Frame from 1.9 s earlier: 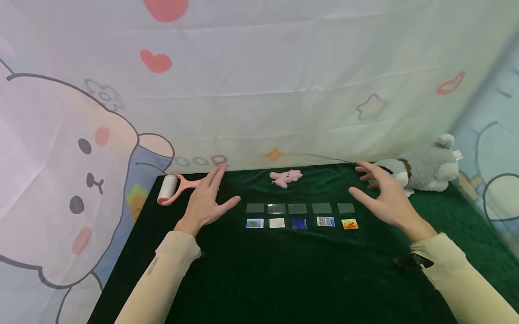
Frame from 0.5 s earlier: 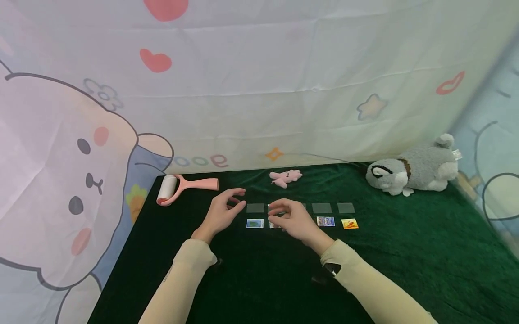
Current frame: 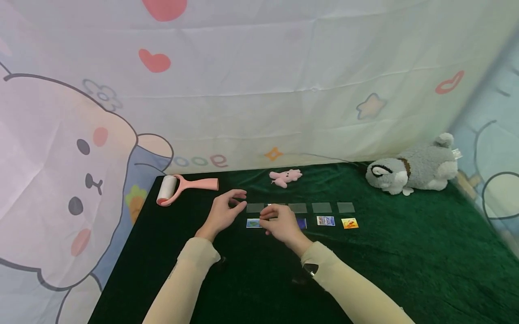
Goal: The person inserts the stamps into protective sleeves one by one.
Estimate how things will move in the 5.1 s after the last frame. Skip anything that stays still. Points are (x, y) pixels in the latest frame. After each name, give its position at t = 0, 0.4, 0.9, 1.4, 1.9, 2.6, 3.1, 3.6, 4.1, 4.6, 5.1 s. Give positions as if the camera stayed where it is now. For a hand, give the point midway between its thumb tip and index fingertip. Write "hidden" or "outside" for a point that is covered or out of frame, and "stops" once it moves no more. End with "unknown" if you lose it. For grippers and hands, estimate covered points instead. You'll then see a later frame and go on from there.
light blue picture stamp: (254, 223) (254, 223) (254, 223) (255, 223) (255, 223) (254, 223) (258, 228) (268, 227) (274, 224) (277, 219) (279, 213)
left hand: (245, 195) (247, 196) (248, 195) (249, 197) (251, 201) (252, 201) (253, 202) (252, 202) (250, 200) (252, 203) (253, 205)
right hand: (258, 214) (256, 214) (256, 213) (257, 214) (257, 215) (255, 217) (260, 220) (267, 217) (271, 215) (276, 212) (279, 207)

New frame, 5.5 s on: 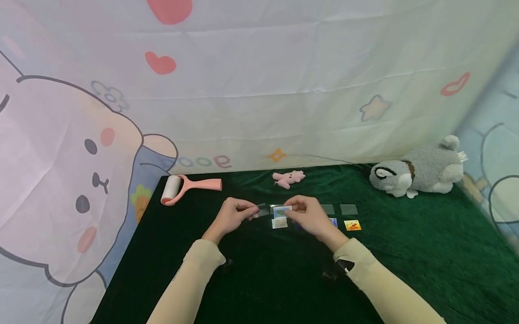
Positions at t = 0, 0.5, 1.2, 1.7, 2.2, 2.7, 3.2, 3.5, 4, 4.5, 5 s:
left hand: (257, 207) (258, 208) (259, 209) (260, 209) (261, 210) (264, 207) (265, 206) (266, 207) (268, 213) stops

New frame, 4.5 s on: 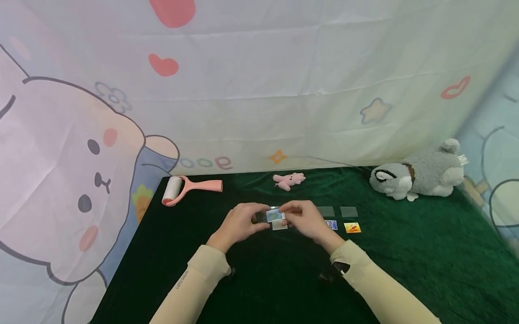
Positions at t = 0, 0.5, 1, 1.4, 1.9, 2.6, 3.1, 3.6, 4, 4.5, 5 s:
light blue picture stamp: (275, 215) (274, 214) (272, 216) (271, 217) (270, 217) (271, 220) (267, 218) (259, 213) (259, 215) (259, 218) (259, 219)
left hand: (268, 214) (268, 214) (270, 214) (271, 215) (273, 214) (269, 215) (264, 212) (255, 208) (254, 210) (254, 213) (255, 214)

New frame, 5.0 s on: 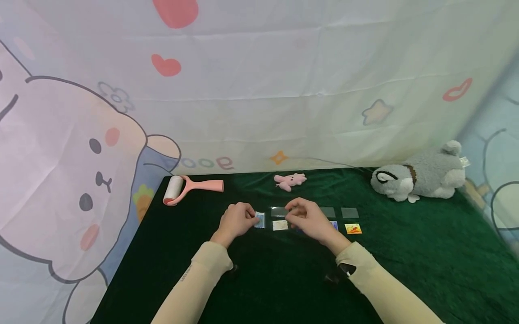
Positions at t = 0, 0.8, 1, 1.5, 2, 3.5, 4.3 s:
left hand: (255, 214) (255, 212) (255, 210) (259, 207) (266, 206) stops
right hand: (283, 210) (284, 209) (283, 209) (281, 213) (279, 214) (277, 218) (277, 221)

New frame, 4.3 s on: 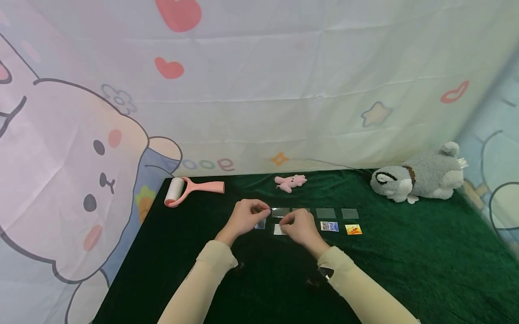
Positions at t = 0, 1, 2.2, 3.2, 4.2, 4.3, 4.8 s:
cream white stamp: (280, 229) (283, 232) (292, 233) (297, 226) (300, 221) (300, 219) (302, 209)
left hand: (267, 207) (268, 207) (279, 206) stops
right hand: (277, 221) (280, 225) (290, 224) (295, 221) (297, 215) (298, 214) (300, 204)

